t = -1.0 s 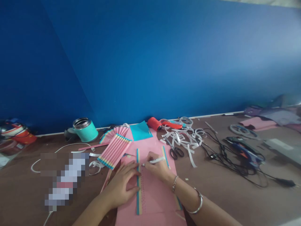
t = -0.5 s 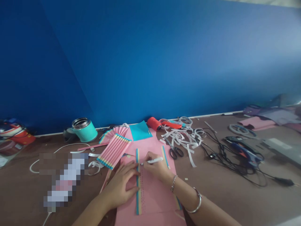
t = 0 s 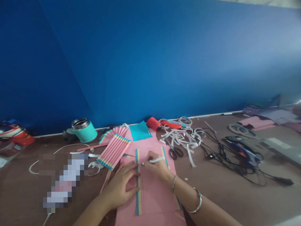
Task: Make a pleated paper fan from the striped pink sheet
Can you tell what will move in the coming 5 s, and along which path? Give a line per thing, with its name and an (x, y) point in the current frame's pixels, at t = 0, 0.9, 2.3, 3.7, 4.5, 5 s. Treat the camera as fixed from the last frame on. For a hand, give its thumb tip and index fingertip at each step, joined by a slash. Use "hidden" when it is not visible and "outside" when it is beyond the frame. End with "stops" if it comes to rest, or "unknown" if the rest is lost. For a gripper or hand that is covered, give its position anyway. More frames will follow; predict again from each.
pink sheet with striped edges: (156, 179) (156, 179) (157, 186) stops

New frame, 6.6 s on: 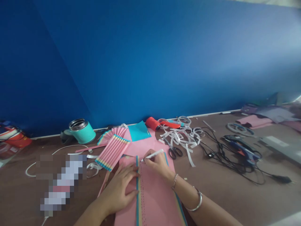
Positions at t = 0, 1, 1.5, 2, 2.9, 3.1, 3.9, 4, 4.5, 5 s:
left hand: (134, 191)/(141, 175) (135, 190)/(141, 176) (135, 189)/(141, 174) (135, 189)/(141, 174) (135, 189)/(141, 173) (134, 190)/(141, 174) (137, 184)/(140, 170) (138, 183)/(141, 170) (139, 179)/(140, 168) (138, 180)/(141, 167)

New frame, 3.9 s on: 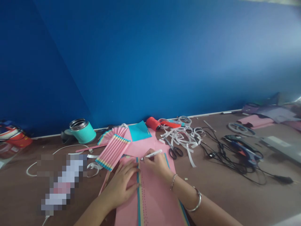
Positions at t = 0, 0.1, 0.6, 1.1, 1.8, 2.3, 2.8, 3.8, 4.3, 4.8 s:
white marker pen: (152, 155) (151, 155) (151, 154) (152, 155) (158, 150) (161, 150) (164, 146) (137, 157) (136, 158) (160, 153)
pink sheet with striped edges: (158, 190) (158, 190) (157, 189) (158, 190) (158, 189) (152, 186) (145, 189) (142, 190) stops
left hand: (138, 184)/(141, 170) (138, 183)/(141, 170) (139, 179)/(140, 168) (138, 179)/(141, 167) (138, 180)/(141, 167) (134, 178)/(139, 175) (150, 195)/(154, 175) (149, 193)/(154, 179) (149, 193)/(153, 179) (152, 192)/(157, 182)
right hand: (147, 159)/(145, 160) (146, 159)/(144, 160) (146, 158)/(145, 160) (146, 159)/(144, 160) (150, 151)/(149, 153) (152, 150)/(152, 151) (155, 146)/(155, 148) (130, 163)/(130, 163) (131, 166)/(130, 165) (152, 154)/(154, 157)

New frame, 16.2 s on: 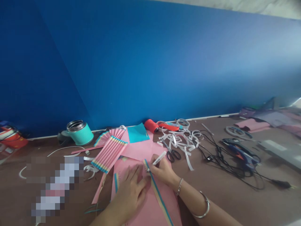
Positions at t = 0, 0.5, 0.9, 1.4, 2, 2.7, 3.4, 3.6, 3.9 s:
left hand: (141, 188)/(150, 178) (141, 187)/(150, 176) (141, 186)/(149, 178) (141, 187)/(150, 177) (141, 187)/(149, 177) (137, 183)/(147, 176) (138, 185)/(147, 176) stops

